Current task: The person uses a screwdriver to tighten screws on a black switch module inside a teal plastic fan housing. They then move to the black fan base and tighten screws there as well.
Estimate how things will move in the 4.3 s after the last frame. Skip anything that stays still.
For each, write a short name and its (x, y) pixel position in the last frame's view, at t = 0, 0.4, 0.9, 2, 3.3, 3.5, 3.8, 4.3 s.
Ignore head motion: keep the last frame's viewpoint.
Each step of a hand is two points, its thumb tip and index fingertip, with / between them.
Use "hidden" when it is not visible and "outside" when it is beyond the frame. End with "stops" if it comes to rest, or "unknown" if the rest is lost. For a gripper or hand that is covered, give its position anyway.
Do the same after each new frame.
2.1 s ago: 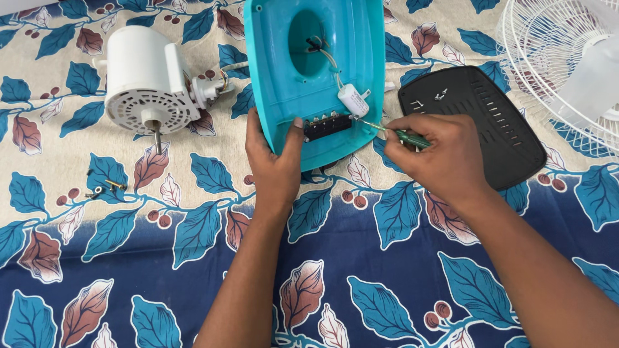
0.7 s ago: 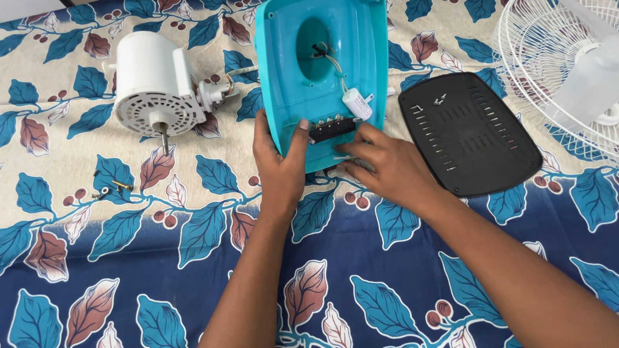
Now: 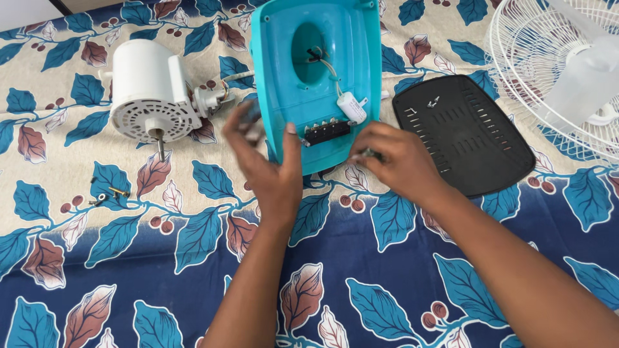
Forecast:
green-handled screwdriver: (368, 153) (403, 133) (405, 131) (410, 131) (393, 137) (391, 137) (390, 140) (386, 143)
left hand: (287, 126)/(254, 108) (356, 146)/(358, 131) (359, 150)/(358, 139) (335, 142)/(337, 117) (339, 141)/(342, 123) stops
right hand: (353, 162)/(356, 156) (364, 148)/(368, 140) (365, 147)/(369, 140) (369, 141)/(370, 133) (369, 137)/(367, 126) (367, 137)/(365, 126) stops

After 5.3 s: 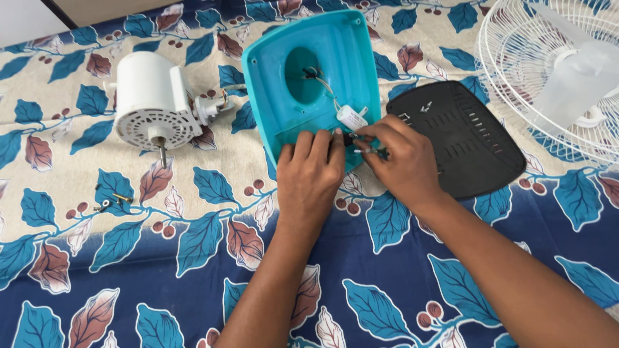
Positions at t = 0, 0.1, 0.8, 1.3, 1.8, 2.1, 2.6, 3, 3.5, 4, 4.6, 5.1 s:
green-handled screwdriver: (375, 152) (375, 153) (398, 136) (391, 140) (388, 141) (381, 142) (380, 145) (379, 145) (377, 143) (379, 144) stops
right hand: (359, 147)/(360, 133) (359, 150)/(363, 132) (389, 144)/(387, 129) (384, 145)/(385, 135) (382, 145)/(382, 137) (374, 147)/(377, 137) stops

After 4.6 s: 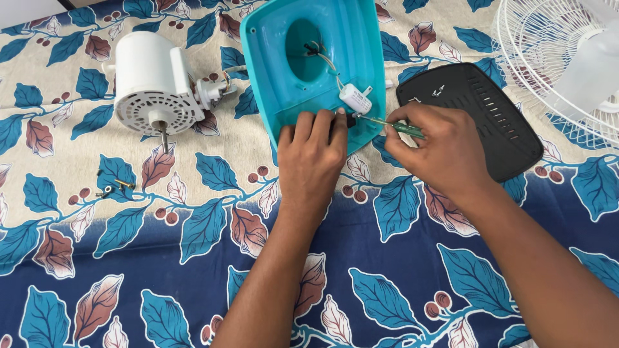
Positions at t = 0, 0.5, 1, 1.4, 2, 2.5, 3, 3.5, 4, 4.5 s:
green-handled screwdriver: (394, 126) (392, 128) (391, 129) (390, 127) stops
left hand: (335, 132)/(338, 110) (335, 133)/(338, 110) (335, 131)/(338, 111) (336, 131)/(339, 109) (335, 130)/(338, 109) (338, 130)/(338, 107) (300, 109)/(274, 94) (312, 112)/(284, 93) (319, 114)/(286, 93) (318, 114)/(285, 93)

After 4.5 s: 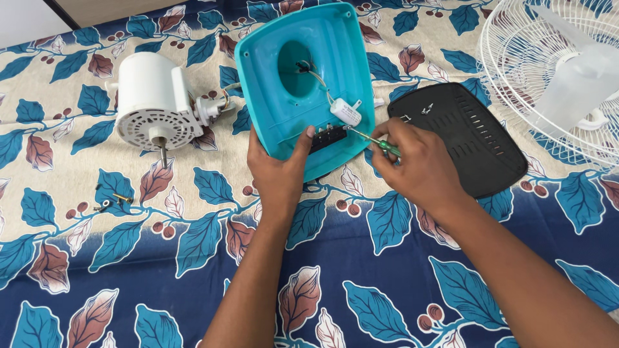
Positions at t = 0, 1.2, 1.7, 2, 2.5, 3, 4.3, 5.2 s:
left hand: (312, 129)/(280, 110) (314, 130)/(282, 111) (314, 129)/(282, 110) (318, 130)/(281, 108) (278, 118)/(280, 122) (283, 118)/(280, 115) (273, 119)/(275, 116) (274, 121)/(274, 113)
right hand: (373, 148)/(377, 137) (372, 146)/(376, 141) (371, 145)/(373, 140) (368, 143)/(372, 142) (367, 142)/(370, 140) (366, 145)/(371, 135) (366, 145)/(364, 138) (364, 141)/(363, 141)

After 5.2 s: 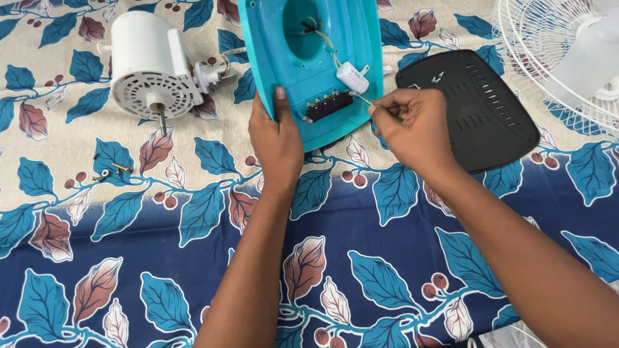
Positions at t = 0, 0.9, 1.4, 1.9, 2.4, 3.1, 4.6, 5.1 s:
teal plastic fan housing: (311, 58) (305, 55) (305, 53) (321, 62) (334, 66) (340, 75) (349, 76) (350, 78)
green-handled screwdriver: (379, 106) (418, 64) (436, 80) (419, 96) (393, 105) (392, 101) (393, 115) (377, 120)
white cylindrical capacitor: (352, 78) (352, 78) (352, 78) (352, 78) (378, 85) (379, 83) (357, 106) (359, 104)
left hand: (279, 86)/(278, 79) (284, 89)/(285, 87) (284, 89)/(285, 86) (291, 90)/(294, 90) (291, 100)/(294, 83) (303, 115)/(302, 97) (342, 130)/(327, 110) (343, 131)/(329, 110)
right hand: (372, 109)/(371, 109) (414, 78)/(410, 78) (430, 88)/(433, 76) (390, 98)/(403, 85) (385, 109)/(379, 76) (396, 105)/(390, 85) (370, 116)/(372, 99) (347, 127)/(360, 87)

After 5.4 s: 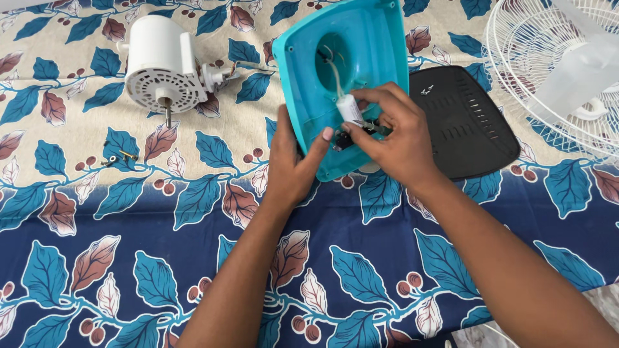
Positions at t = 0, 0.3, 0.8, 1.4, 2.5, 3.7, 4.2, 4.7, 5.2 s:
teal plastic fan housing: (342, 87) (340, 85) (341, 84) (341, 84) (338, 82) (336, 79) (331, 78) (330, 79) (338, 77)
green-handled screwdriver: (373, 129) (371, 137) (374, 128) (380, 130) (400, 104) (395, 108) (396, 113) stops
white cylindrical capacitor: (349, 110) (349, 106) (349, 107) (347, 112) (342, 110) (346, 107) (332, 94) (335, 95) (340, 95)
left hand: (329, 130)/(307, 99) (323, 125)/(294, 93) (325, 125)/(299, 96) (324, 129)/(308, 99) (367, 125)/(358, 94) (356, 114)/(344, 83) (344, 106)/(336, 82) (346, 108)/(339, 83) (350, 121)/(356, 93)
right hand: (347, 128)/(353, 95) (351, 125)/(351, 90) (354, 125)/(358, 82) (356, 122)/(363, 89) (382, 93)/(378, 93) (379, 100)/(375, 94) (378, 100)/(373, 96) stops

